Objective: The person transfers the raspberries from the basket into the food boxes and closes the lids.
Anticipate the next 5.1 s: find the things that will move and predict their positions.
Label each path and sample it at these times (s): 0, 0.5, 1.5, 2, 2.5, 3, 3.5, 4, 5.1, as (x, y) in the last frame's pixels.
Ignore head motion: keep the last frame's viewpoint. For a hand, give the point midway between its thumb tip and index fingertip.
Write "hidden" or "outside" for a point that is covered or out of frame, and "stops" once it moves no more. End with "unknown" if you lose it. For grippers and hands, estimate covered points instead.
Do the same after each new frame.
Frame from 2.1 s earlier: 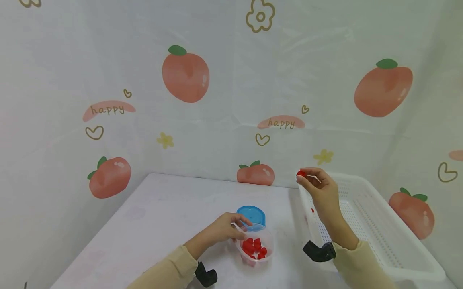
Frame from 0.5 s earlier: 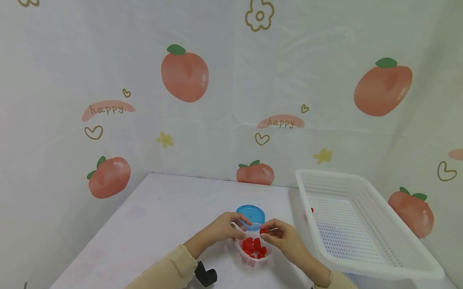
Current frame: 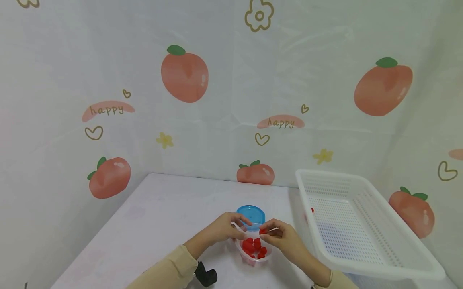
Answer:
red raspberry: (263, 231) (262, 232) (254, 236) stops
right hand: (258, 234) (258, 235) (259, 230) (288, 189) (322, 168) (318, 196) (313, 212) (314, 220) (314, 206)

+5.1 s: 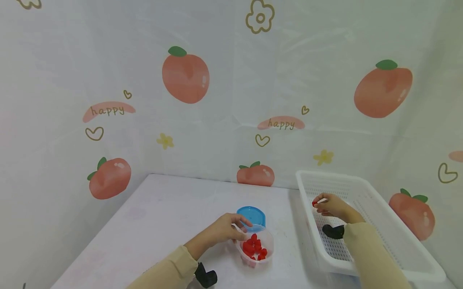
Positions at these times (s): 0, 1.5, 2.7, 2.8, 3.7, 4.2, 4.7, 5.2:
red raspberry: (315, 203) (288, 190) (265, 234) (264, 234) (263, 236) (263, 237) hidden hidden
right hand: (314, 207) (289, 194) (264, 237) stops

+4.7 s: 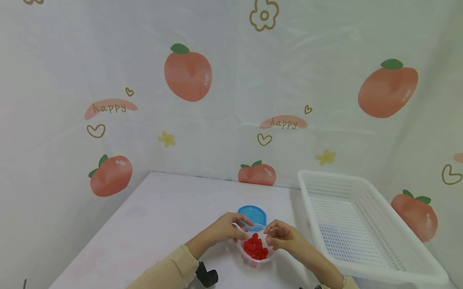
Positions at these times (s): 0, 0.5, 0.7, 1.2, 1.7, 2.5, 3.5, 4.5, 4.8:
red raspberry: hidden hidden hidden hidden hidden hidden (318, 195) (290, 180) (280, 189)
right hand: (264, 238) (264, 236) (267, 229) (306, 179) (319, 188) (314, 225) (317, 198) (288, 182) (278, 192)

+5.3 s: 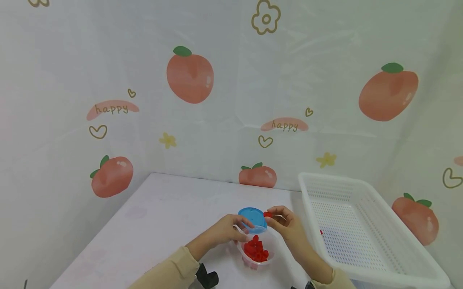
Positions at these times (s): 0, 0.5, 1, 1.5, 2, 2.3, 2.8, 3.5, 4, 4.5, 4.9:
red raspberry: (267, 215) (263, 227) (262, 230) (262, 233) hidden hidden hidden hidden hidden hidden hidden
right hand: (265, 217) (261, 229) (260, 233) (260, 234) (261, 234) (262, 233) (267, 225) (315, 172) (321, 185) (318, 218) (321, 231)

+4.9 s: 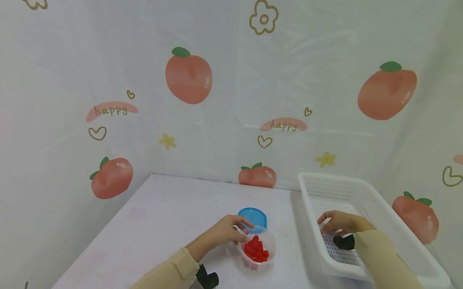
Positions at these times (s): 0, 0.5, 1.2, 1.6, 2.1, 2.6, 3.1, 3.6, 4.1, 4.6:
red raspberry: (321, 232) (321, 230) (321, 226) (319, 204) (327, 178) (310, 178) (289, 197) (269, 223) (267, 229) (262, 236)
right hand: (321, 231) (322, 235) (320, 230) (319, 208) (326, 183) (309, 183) (287, 201) (268, 226) (265, 232) (262, 239)

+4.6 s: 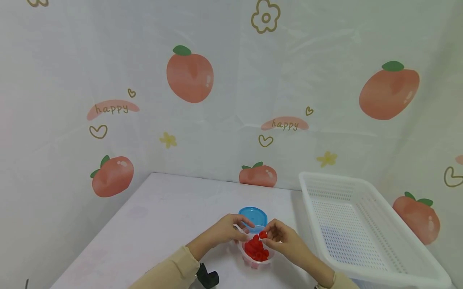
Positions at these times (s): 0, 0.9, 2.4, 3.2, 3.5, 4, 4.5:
round blue plastic lid: (253, 219) (253, 219) (253, 219) (253, 219) (253, 219) (255, 217) (253, 205)
left hand: (250, 235) (250, 236) (238, 200) (238, 203) (237, 205) (240, 204) (241, 201)
right hand: (262, 239) (262, 239) (267, 197) (263, 210) (265, 210) (267, 213) (264, 206)

